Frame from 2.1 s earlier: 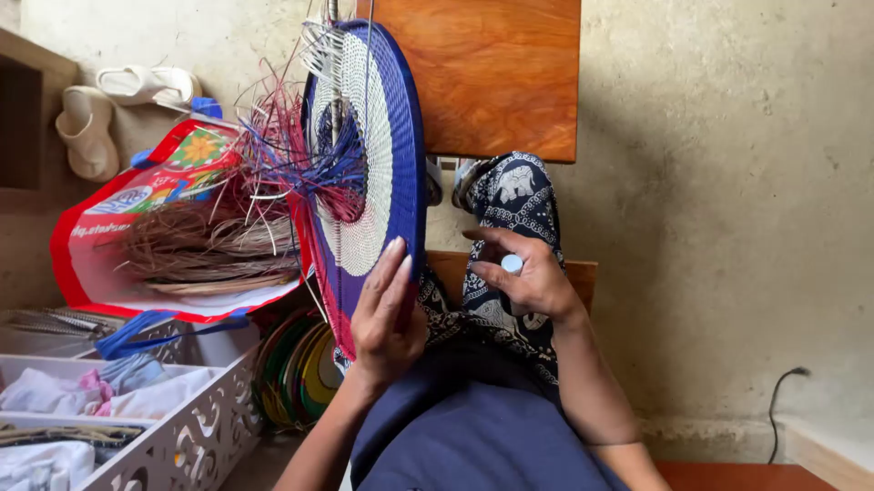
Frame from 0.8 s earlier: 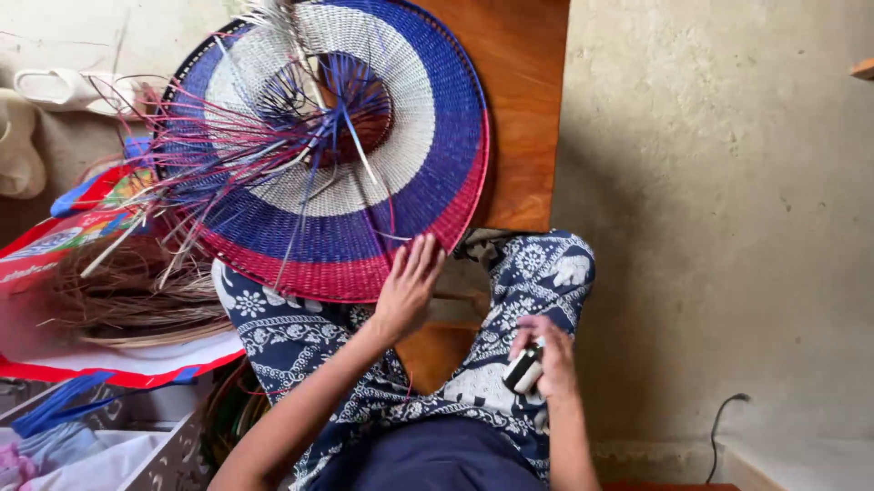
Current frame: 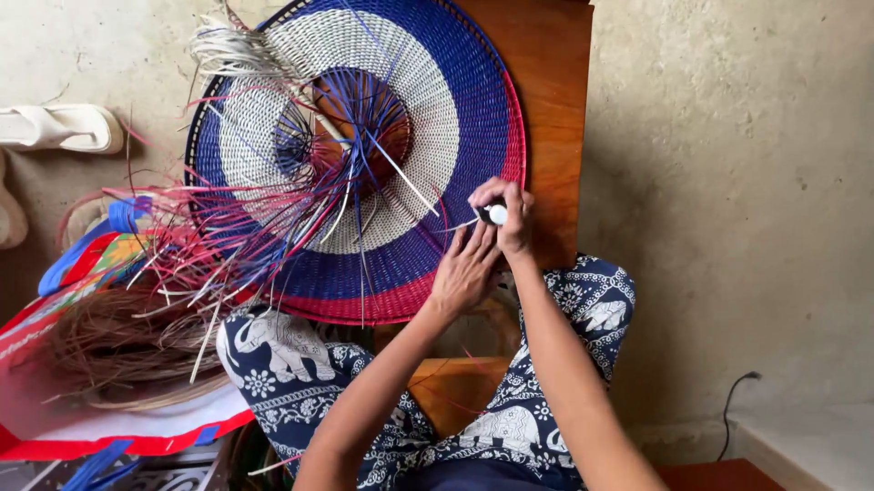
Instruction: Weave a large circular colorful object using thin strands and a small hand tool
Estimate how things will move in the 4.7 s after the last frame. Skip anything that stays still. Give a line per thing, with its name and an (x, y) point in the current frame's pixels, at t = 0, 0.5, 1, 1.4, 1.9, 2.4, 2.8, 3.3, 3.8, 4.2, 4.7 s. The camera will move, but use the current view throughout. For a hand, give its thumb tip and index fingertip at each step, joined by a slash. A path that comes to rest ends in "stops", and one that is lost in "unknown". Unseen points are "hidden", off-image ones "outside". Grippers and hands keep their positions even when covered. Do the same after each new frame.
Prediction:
small dark bottle with white cap: (493, 213) (490, 123) (499, 119) (481, 183) (437, 207) (431, 171) (429, 195) (441, 137) (491, 125) (512, 182) (507, 218)
left hand: (499, 280)/(503, 238) (480, 278)/(503, 240) (489, 285)/(503, 243) (486, 283)/(501, 250) (476, 283)/(484, 269) (465, 286)/(476, 260) (467, 289)/(478, 265) (464, 284)/(478, 258) (463, 293)/(480, 258) (470, 307)/(481, 257) (482, 197)/(462, 162)
right hand: (516, 184)/(482, 207) (517, 100)/(484, 120) (525, 94)/(494, 117) (490, 156)/(467, 179) (436, 186)/(423, 206) (439, 145)/(418, 168) (438, 163)/(418, 187) (455, 108)/(432, 132) (513, 100)/(483, 122) (533, 159)/(504, 179) (528, 190)/(498, 209)

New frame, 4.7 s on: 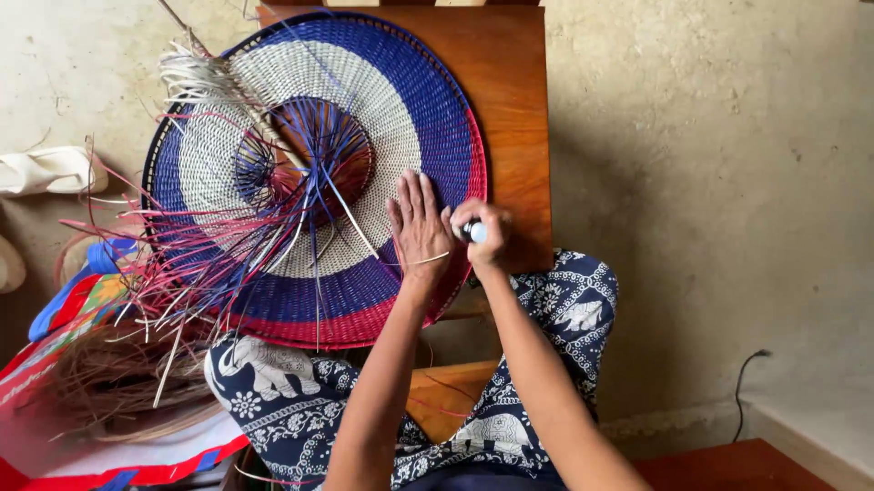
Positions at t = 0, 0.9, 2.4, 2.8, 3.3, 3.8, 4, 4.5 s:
small dark bottle with white cap: (470, 230) (465, 229) (388, 144) (386, 139) (389, 134) (420, 177) (417, 206) (420, 176)
left hand: (448, 209)/(424, 176) (439, 238)/(425, 199) (412, 244)/(381, 205) stops
right hand: (486, 201)/(461, 222) (471, 204)/(453, 221) (391, 114)/(378, 140) (391, 115)/(378, 141) (396, 107)/(381, 131) (417, 154)/(410, 173) (416, 177)/(404, 201) (424, 149)/(408, 177)

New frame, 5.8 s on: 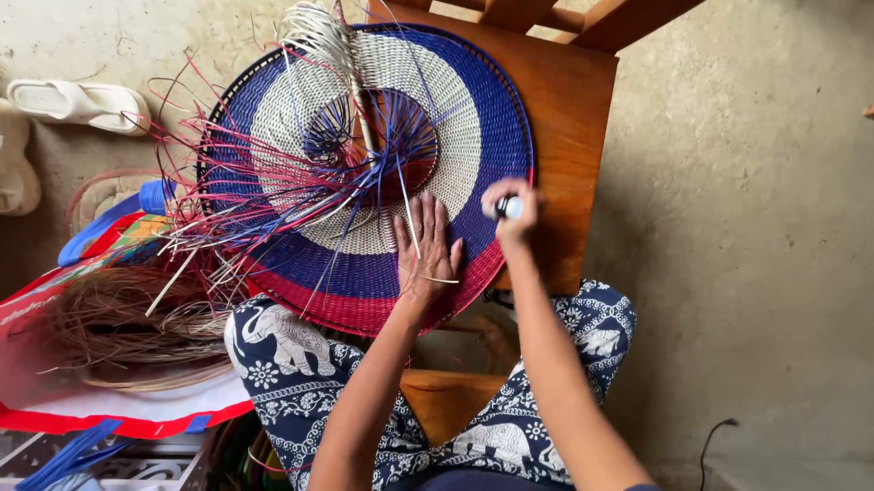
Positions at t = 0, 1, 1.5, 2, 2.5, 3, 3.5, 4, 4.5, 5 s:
round red, blue and white woven piece: (366, 166) (368, 168) (372, 169) (375, 173) (381, 191) (361, 187) (339, 192) (336, 203) (340, 179) (343, 165)
small dark bottle with white cap: (504, 207) (505, 222) (491, 244) (481, 228) (496, 221) (502, 331) (520, 372) (533, 376) (505, 279) (457, 248)
left hand: (463, 245)/(440, 202) (464, 245)/(441, 202) (459, 252)/(440, 207) (461, 252)/(441, 206) (459, 312)/(462, 271) (434, 308)/(460, 279) (418, 298)/(454, 274) (395, 322)/(446, 288) (399, 326)/(428, 301) (440, 240)/(419, 204)
right hand: (525, 186)/(496, 203) (523, 196)/(495, 215) (504, 217)/(479, 239) (485, 205)/(468, 220) (521, 190)/(486, 206) (539, 296)/(503, 307) (561, 344)/(523, 349) (587, 351)/(540, 356) (541, 246)/(506, 261) (467, 219)/(446, 238)

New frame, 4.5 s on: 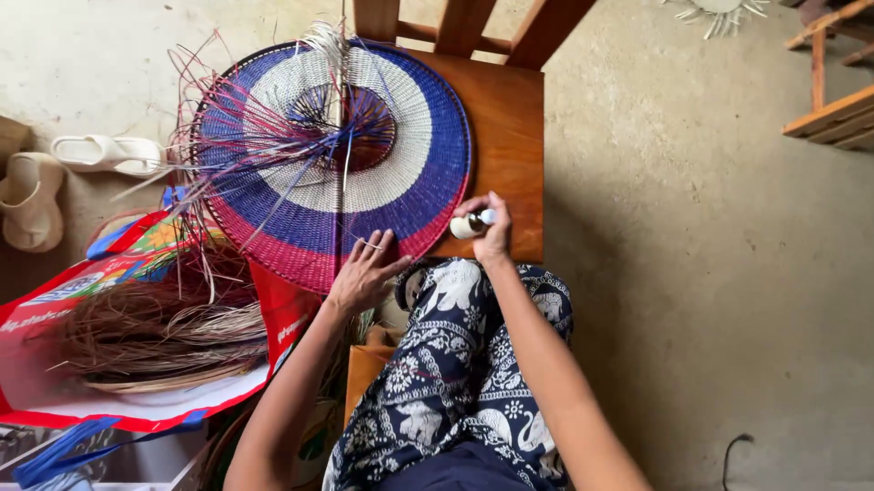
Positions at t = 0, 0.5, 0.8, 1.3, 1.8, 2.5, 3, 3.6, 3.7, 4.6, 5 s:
small dark bottle with white cap: (471, 224) (430, 202) (424, 137) (412, 139) (410, 135) (412, 134) (415, 128) (439, 164) (433, 184) (440, 132) (434, 152)
left hand: (388, 286)/(412, 260) (418, 209)/(399, 180) (422, 211)/(399, 182) (422, 215)/(401, 185) (406, 184)/(386, 155) (407, 181)/(385, 151) (409, 181)/(388, 151) (415, 178)/(388, 150) (416, 178)/(396, 149) (416, 172)/(407, 146) (418, 177)/(408, 149)
right hand: (496, 192)/(470, 208) (436, 176)/(421, 197) (430, 117)/(415, 139) (415, 119)/(404, 139) (416, 119)/(403, 138) (419, 113)/(407, 132) (424, 109)/(412, 126) (449, 135)/(433, 155) (445, 159)/(428, 181) (443, 111)/(429, 129) (438, 131)/(424, 151)

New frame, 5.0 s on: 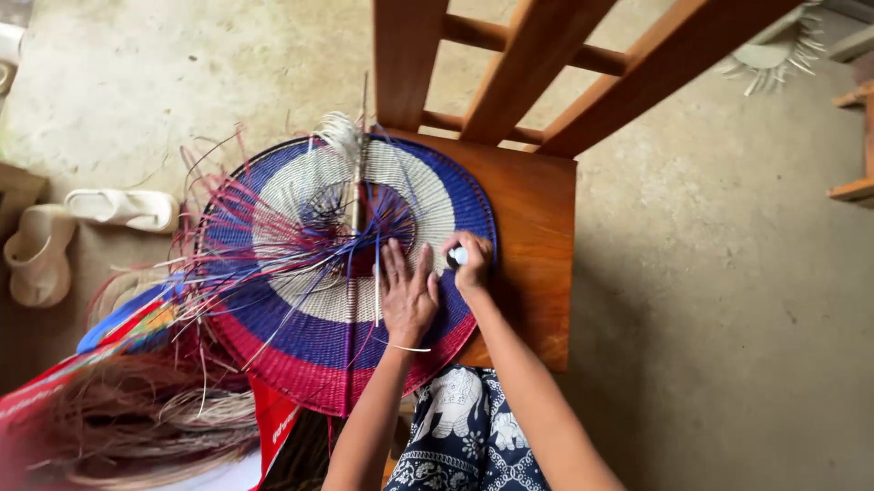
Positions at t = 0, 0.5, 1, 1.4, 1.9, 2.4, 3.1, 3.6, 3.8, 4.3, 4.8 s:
round red, blue and white woven piece: (348, 259) (346, 249) (343, 251) (343, 249) (344, 255) (339, 251) (341, 246) (337, 240) (327, 256) stops
small dark bottle with white cap: (455, 256) (469, 272) (470, 311) (474, 244) (468, 234) (480, 232) (486, 270) (484, 267) (465, 312) (468, 243) (465, 246)
left hand: (436, 275)/(427, 245) (437, 270)/(429, 240) (437, 270)/(428, 238) (437, 268)/(429, 237) (437, 268)/(428, 237) (437, 267)/(427, 237) (437, 264)/(428, 234) (429, 279)/(427, 250) (425, 301)/(427, 271) (442, 305)/(434, 272) (441, 302)/(433, 270)
right hand: (460, 235)/(445, 253) (469, 254)/(453, 270) (462, 288)/(450, 308) (476, 231)/(457, 246) (474, 214)/(458, 230) (490, 211)/(474, 227) (498, 246)/(480, 261) (486, 251)/(474, 261) (465, 297)/(454, 306) (479, 228)/(462, 238) (477, 229)/(460, 240)

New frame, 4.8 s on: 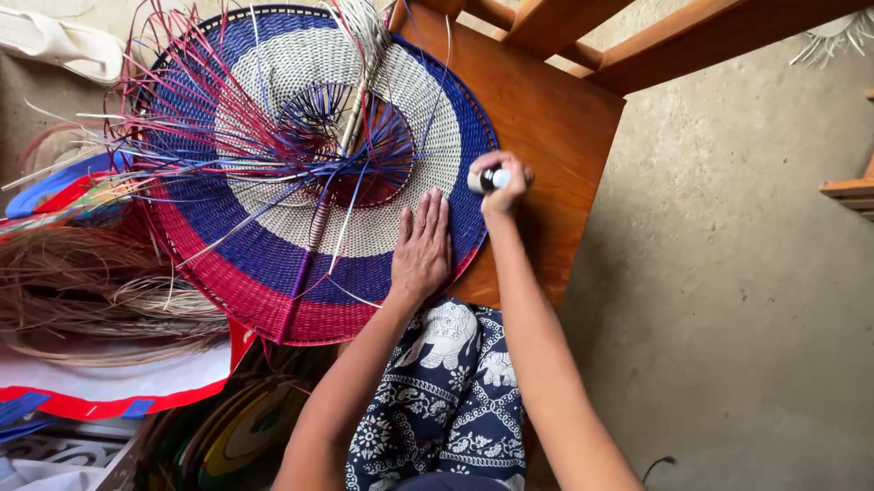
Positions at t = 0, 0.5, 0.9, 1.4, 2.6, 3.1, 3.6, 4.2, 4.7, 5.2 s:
round red, blue and white woven piece: (320, 164) (323, 161) (320, 161) (321, 166) (319, 179) (320, 179) (317, 183) (316, 177) (318, 176) (323, 169)
small dark bottle with white cap: (488, 179) (491, 173) (477, 208) (468, 185) (440, 173) (439, 173) (433, 176) (428, 139) (436, 142) (465, 135)
left hand: (447, 236)/(447, 198) (449, 234)/(448, 197) (451, 233)/(438, 195) (450, 243)/(435, 201) (465, 254)/(462, 246) (463, 253)/(453, 247) (460, 253)/(461, 246) (458, 252)/(453, 245) (461, 249)/(463, 238) (461, 247)/(473, 227)
right hand: (507, 162)/(483, 171) (509, 154)/(484, 167) (491, 187)/(469, 199) (476, 168)/(457, 179) (440, 149)/(421, 166) (447, 152)/(426, 170) (440, 152)/(423, 166) (442, 116)/(420, 134) (452, 122)/(431, 139) (476, 117)/(460, 129)

